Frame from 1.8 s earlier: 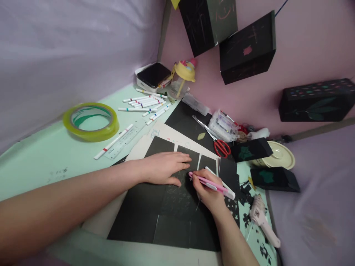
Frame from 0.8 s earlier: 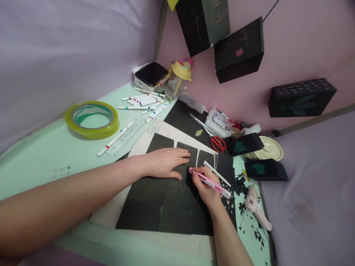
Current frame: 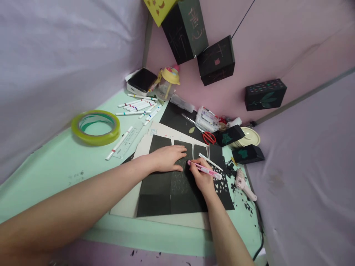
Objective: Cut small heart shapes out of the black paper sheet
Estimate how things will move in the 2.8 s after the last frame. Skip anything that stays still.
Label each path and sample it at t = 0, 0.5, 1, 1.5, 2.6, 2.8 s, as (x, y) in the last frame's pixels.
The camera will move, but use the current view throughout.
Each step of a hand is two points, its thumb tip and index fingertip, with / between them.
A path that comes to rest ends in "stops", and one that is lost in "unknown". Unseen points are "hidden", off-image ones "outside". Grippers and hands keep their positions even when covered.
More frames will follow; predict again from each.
pink and white craft knife: (205, 170) (204, 170) (201, 172) (200, 175) stops

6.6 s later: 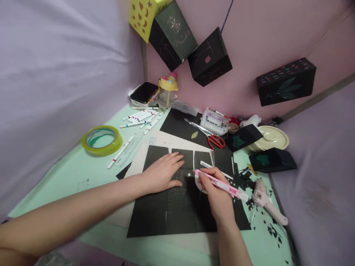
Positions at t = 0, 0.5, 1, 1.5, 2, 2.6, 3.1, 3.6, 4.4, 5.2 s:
pink and white craft knife: (220, 184) (206, 166) (205, 169) (204, 168) (204, 167) (203, 166) (204, 167) (205, 168) (206, 177) (206, 168)
right hand: (200, 173)/(200, 174) (191, 167)/(192, 167) (191, 171)/(192, 172) (189, 171)/(191, 172) (189, 169)/(191, 171) (189, 167)/(192, 170) (189, 166)/(191, 172) (189, 166)/(191, 173) (189, 170)/(191, 175) (192, 166)/(192, 162)

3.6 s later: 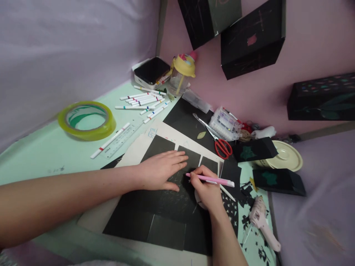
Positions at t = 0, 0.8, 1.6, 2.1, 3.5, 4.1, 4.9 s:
pink and white craft knife: (210, 180) (210, 190) (213, 181) (210, 181) (209, 175) (210, 176) (211, 185)
right hand: (192, 173)/(193, 181) (191, 178)/(192, 184) (196, 174)/(197, 170) (192, 177)/(192, 178) (191, 173)/(191, 175) (191, 172)/(192, 179) (192, 174)/(191, 181)

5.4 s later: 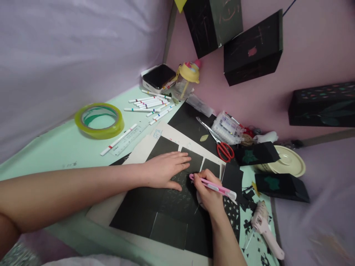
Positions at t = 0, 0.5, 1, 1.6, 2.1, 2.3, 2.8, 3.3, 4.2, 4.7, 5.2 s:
pink and white craft knife: (213, 186) (231, 188) (206, 190) (204, 190) (203, 193) (203, 193) (201, 196) (200, 200) (199, 205) stops
right hand: (195, 175)/(196, 184) (210, 173)/(209, 172) (192, 174)/(190, 176) (191, 175)/(189, 178) (191, 176)/(188, 178) (191, 177)/(188, 179) (188, 180)/(186, 182) (189, 182)/(186, 183) (189, 185)/(183, 184) stops

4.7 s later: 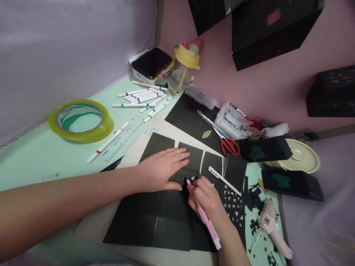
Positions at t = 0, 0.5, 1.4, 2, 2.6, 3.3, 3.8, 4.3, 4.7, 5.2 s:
pink and white craft knife: (204, 215) (205, 215) (209, 200) (205, 201) (206, 203) (201, 213) (200, 216) (212, 205) (211, 203) (207, 202)
right hand: (191, 191)/(186, 194) (192, 191)/(185, 193) (193, 181)/(191, 183) (191, 182)/(190, 184) (191, 183)/(189, 186) (190, 191)/(183, 191) (190, 193)/(183, 194) (195, 184)/(195, 184) (194, 183)/(194, 183) (194, 183)/(192, 186)

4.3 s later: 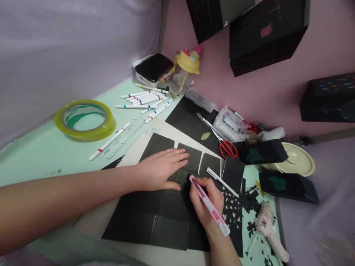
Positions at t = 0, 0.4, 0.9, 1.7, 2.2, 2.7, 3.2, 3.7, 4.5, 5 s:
pink and white craft knife: (209, 205) (208, 203) (204, 202) (201, 207) (202, 209) (210, 203) (206, 204) (204, 204) (204, 205) (202, 206)
right hand: (193, 184)/(193, 184) (192, 183)/(192, 183) (192, 182)/(190, 186) (190, 184)/(188, 190) (190, 185)/(187, 191) (193, 182)/(192, 188) (192, 181)/(190, 186) stops

